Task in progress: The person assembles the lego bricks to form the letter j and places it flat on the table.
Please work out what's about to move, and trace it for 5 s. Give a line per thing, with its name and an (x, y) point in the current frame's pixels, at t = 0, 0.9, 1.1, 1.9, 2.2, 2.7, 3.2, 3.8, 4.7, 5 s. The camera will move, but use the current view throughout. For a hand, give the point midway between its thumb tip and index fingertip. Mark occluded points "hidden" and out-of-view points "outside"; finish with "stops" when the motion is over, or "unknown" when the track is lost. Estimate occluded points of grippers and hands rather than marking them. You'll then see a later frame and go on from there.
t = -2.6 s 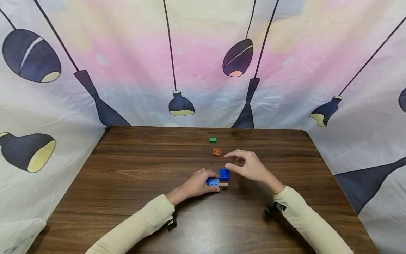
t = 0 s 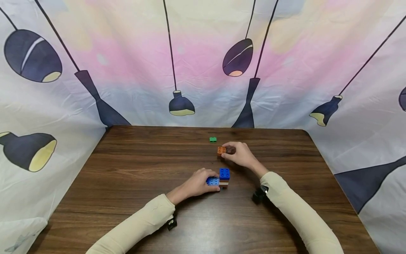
orange square lego brick: (221, 151) (224, 153) (225, 156) (225, 167) (225, 168) stops
left hand: (215, 184) (215, 184) (215, 184) (215, 184) (215, 184) (215, 184) (215, 184) (215, 184) (210, 183) (206, 183)
right hand: (216, 151) (220, 154) (220, 157) (221, 168) (220, 170) (221, 171) (221, 172) (220, 173) (224, 173) (223, 174)

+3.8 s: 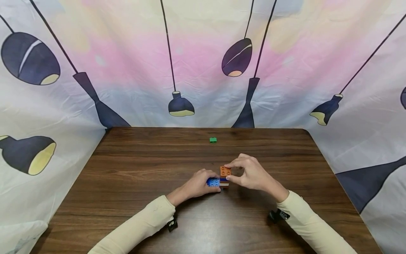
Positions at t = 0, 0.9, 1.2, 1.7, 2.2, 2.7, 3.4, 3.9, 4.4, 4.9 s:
orange square lego brick: (225, 171) (225, 172) (225, 172) (225, 169) (224, 159) (222, 152) stops
blue, orange and white lego assembly: (219, 182) (218, 183) (218, 183) (218, 183) (218, 180) (218, 175) stops
left hand: (216, 185) (211, 184) (206, 184) (204, 183) (204, 179) (203, 174) (202, 172) (202, 171) (204, 170) (206, 173)
right hand: (221, 174) (224, 174) (224, 175) (222, 173) (221, 163) (220, 158) (218, 159) (217, 160) (220, 149) (214, 139)

